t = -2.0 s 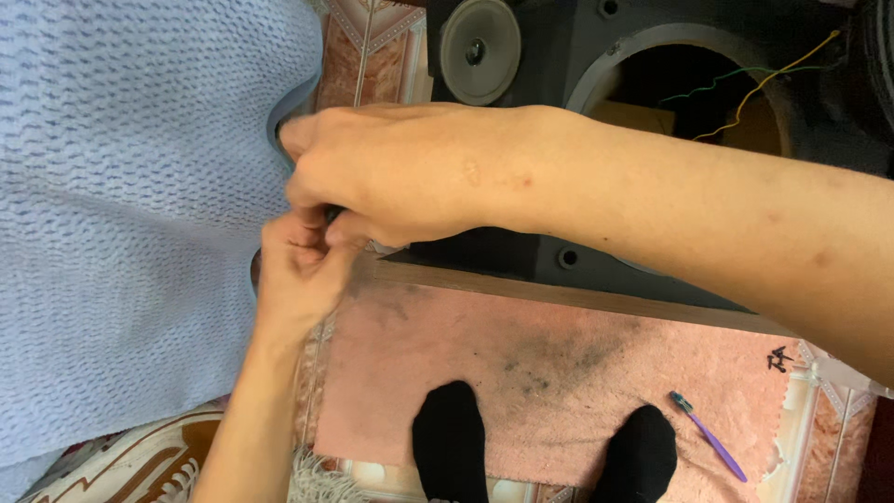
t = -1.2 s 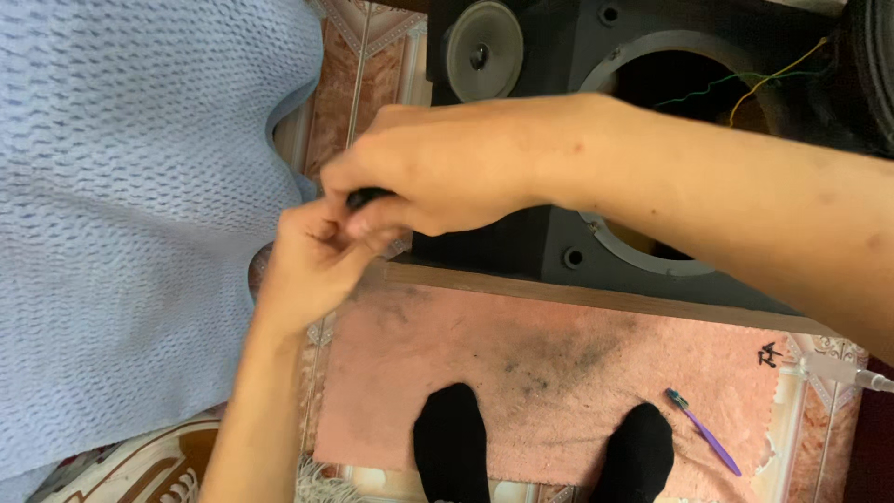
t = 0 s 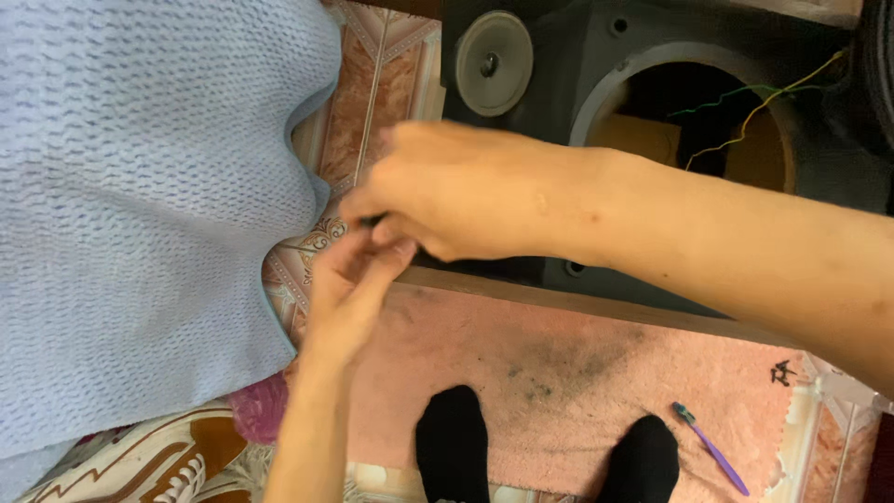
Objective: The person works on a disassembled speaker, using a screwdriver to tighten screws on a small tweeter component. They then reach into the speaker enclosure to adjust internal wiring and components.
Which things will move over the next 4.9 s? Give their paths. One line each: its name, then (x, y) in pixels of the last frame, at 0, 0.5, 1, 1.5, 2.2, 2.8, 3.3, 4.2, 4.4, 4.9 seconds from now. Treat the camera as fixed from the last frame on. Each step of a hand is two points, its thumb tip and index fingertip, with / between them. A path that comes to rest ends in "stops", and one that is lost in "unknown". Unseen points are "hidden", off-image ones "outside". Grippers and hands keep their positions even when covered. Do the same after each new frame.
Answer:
black-handled screwdriver: (372, 221) (392, 220) (416, 218) (431, 215) (427, 220) (433, 219) (436, 219) (415, 206) stops
left hand: (412, 254)/(413, 242) (420, 235)/(412, 235) (413, 222)/(397, 254) (420, 213)/(387, 208) (407, 224)/(399, 226) (420, 203)/(369, 246) (409, 216)/(385, 209) (415, 199)/(391, 192) (411, 185)/(367, 235) (392, 177)/(377, 237)
right hand: (386, 247)/(394, 246) (377, 260)/(369, 279) (360, 259)/(343, 244) (374, 208)/(362, 250) (368, 235)/(395, 203) (402, 195)/(407, 190) (367, 237)/(370, 233) (389, 178)/(333, 207) (460, 150)/(428, 142) (415, 247)/(396, 188)

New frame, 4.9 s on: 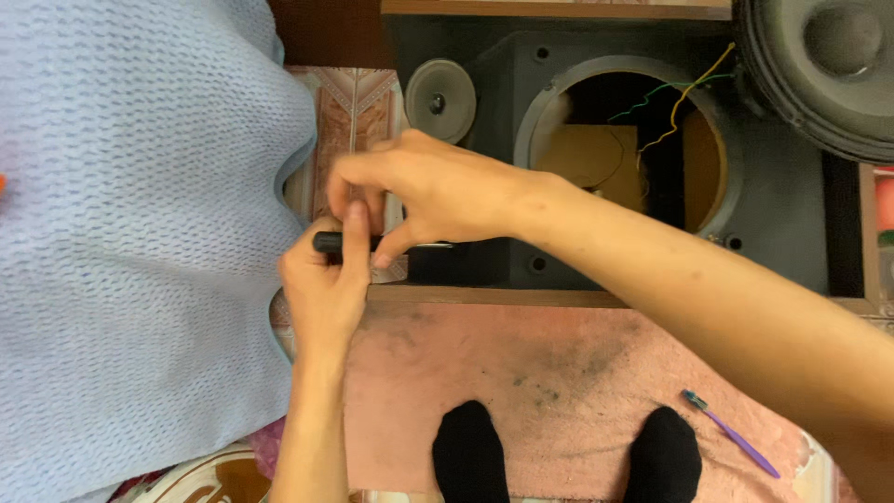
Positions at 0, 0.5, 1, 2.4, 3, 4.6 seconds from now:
black-handled screwdriver: (380, 243) (386, 233) (377, 245) (362, 238) (358, 235) (251, 293)
left hand: (359, 216)/(353, 270) (337, 239)/(318, 194) (357, 217)/(329, 238) (311, 208)/(313, 254) (287, 195)/(303, 250) (231, 256)/(250, 252)
right hand: (380, 273)/(353, 225) (382, 258)/(371, 238) (385, 279)/(378, 249) (444, 247)/(448, 255) (415, 233)/(434, 245) (852, 347)/(847, 335)

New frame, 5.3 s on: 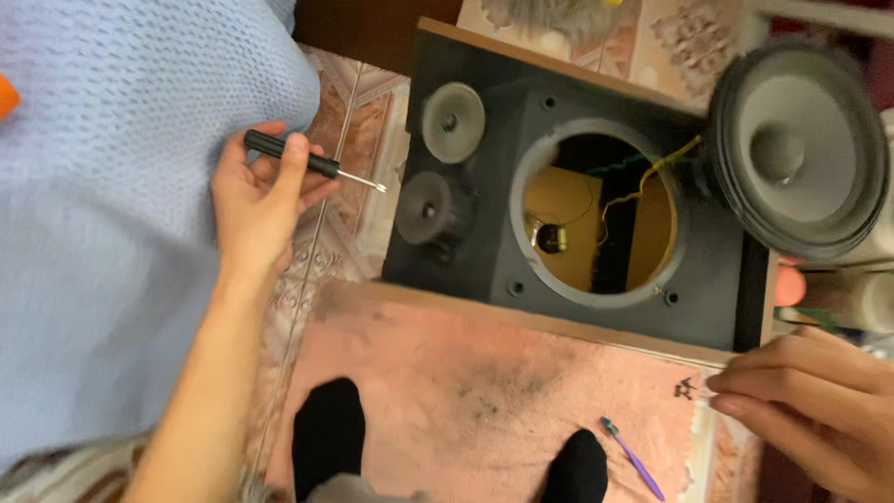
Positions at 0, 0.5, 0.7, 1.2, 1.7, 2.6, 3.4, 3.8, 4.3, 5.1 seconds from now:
black-handled screwdriver: (314, 162) (341, 147) (352, 147) (370, 146) (358, 177) (342, 160) (345, 152) (350, 160) (350, 163) (345, 167)
left hand: (300, 146)/(282, 140) (331, 138)/(324, 134) (350, 140)/(343, 139) (368, 142)/(402, 153) (387, 210)/(408, 202) (373, 179)/(404, 187) (385, 178)/(407, 188) (374, 193)/(392, 200) (380, 189)/(396, 190) (383, 188)/(400, 191)
right hand: (721, 417)/(710, 392) (425, 255)/(439, 174) (387, 229)/(416, 147) (450, 171)/(458, 142) (340, 189)/(364, 171) (333, 171)/(365, 166) (331, 175)/(354, 150) (334, 184)/(349, 156) (336, 187)/(337, 159) (334, 185)/(351, 163)

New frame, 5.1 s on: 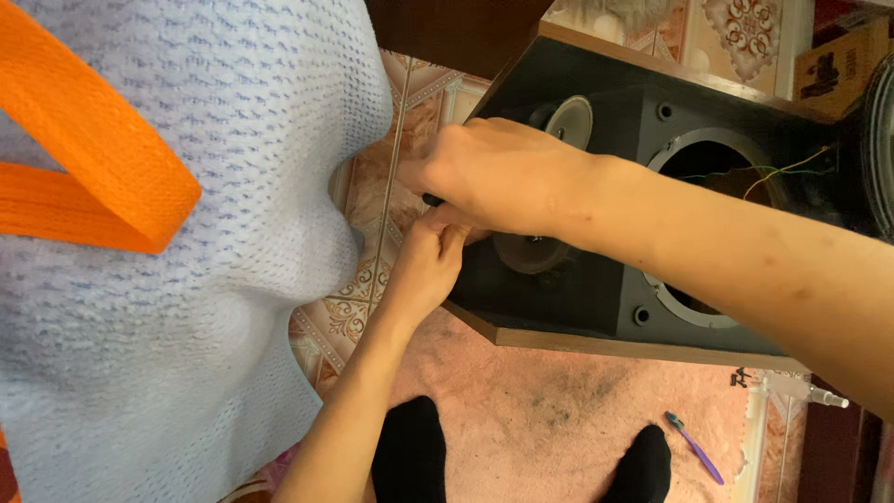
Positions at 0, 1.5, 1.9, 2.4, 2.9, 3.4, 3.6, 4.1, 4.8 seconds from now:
black-handled screwdriver: (433, 200) (437, 208) (478, 217) (461, 215) (447, 196) (432, 197) stops
left hand: (471, 218)/(481, 217) (464, 236)/(463, 209) (480, 221)/(492, 204) (468, 225)/(480, 218) (462, 223)/(471, 221) (459, 227)/(472, 231) (466, 220)/(477, 216) (473, 217)/(468, 230) (478, 217)/(475, 228)
right hand: (436, 227)/(459, 203) (443, 249)/(436, 223) (486, 274)/(488, 246) (572, 225)/(569, 181) (450, 225)/(426, 191) (424, 224)/(458, 212) (429, 204)/(470, 199) (439, 212)/(472, 197) (450, 217)/(462, 196)

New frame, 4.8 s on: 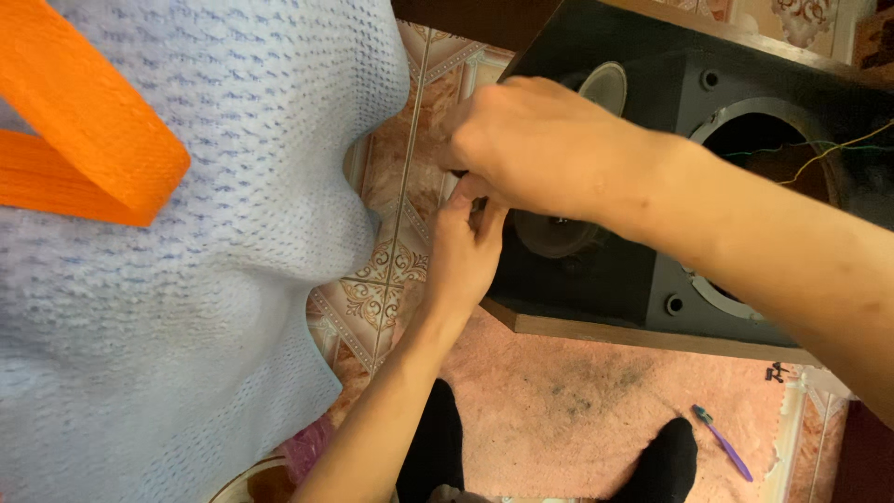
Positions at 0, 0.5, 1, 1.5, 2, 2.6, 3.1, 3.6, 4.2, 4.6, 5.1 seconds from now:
black-handled screwdriver: (460, 172) (452, 162) (453, 176) (443, 165) (457, 162) (452, 164) (448, 168) (462, 149) (455, 166) (459, 160) (461, 172)
left hand: (505, 197)/(501, 209) (503, 194)/(501, 206) (504, 202)/(492, 227) (511, 202)/(483, 228) (511, 193)/(505, 210) (508, 199)/(498, 203) (512, 198)/(487, 221) (503, 200)/(503, 225) (514, 216)/(509, 219) (514, 214)/(506, 218) (514, 213)/(509, 212)
right hand: (475, 197)/(488, 175) (462, 180)/(508, 170) (497, 211)/(502, 194) (443, 186)/(478, 171) (500, 171)/(506, 174) (453, 190)/(470, 167) (484, 183)/(479, 186) (465, 170)/(448, 163) (460, 186)/(471, 183) (457, 187)/(431, 162) (490, 183)/(493, 181)

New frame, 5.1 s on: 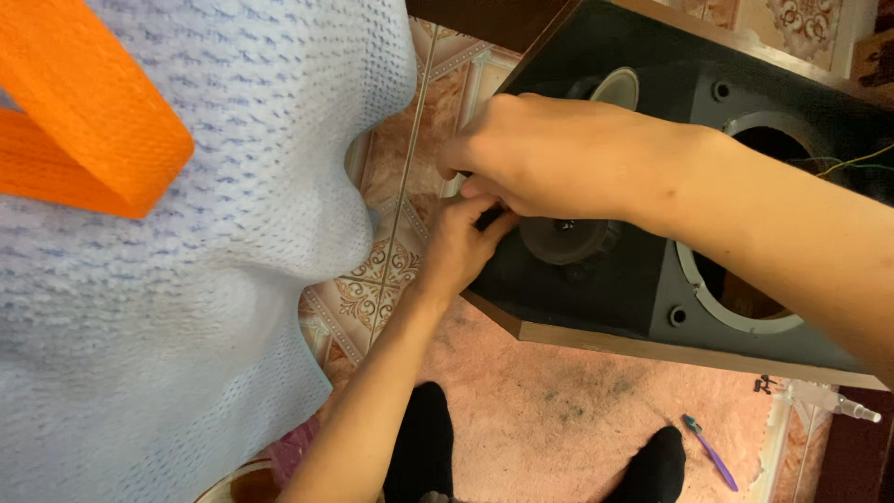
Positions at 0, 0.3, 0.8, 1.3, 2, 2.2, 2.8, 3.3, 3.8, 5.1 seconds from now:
black-handled screwdriver: (467, 175) (463, 169) hidden hidden hidden hidden hidden hidden hidden (451, 188)
left hand: (518, 218)/(513, 217) (519, 217)/(516, 212) (518, 218)/(516, 209) (501, 207)/(494, 182) (509, 199)/(482, 200) (502, 200)/(471, 231) (496, 213)/(502, 199) (499, 213)/(490, 170) (501, 211)/(497, 173) (513, 215)/(506, 197)
right hand: (499, 187)/(502, 186) (521, 180)/(528, 185) (542, 176)/(545, 195) (528, 181)/(528, 209) (506, 177)/(507, 195) (501, 180)/(512, 195) (487, 168)/(487, 184) (462, 196)/(464, 213) (469, 151)/(481, 177) (465, 186)/(475, 189)

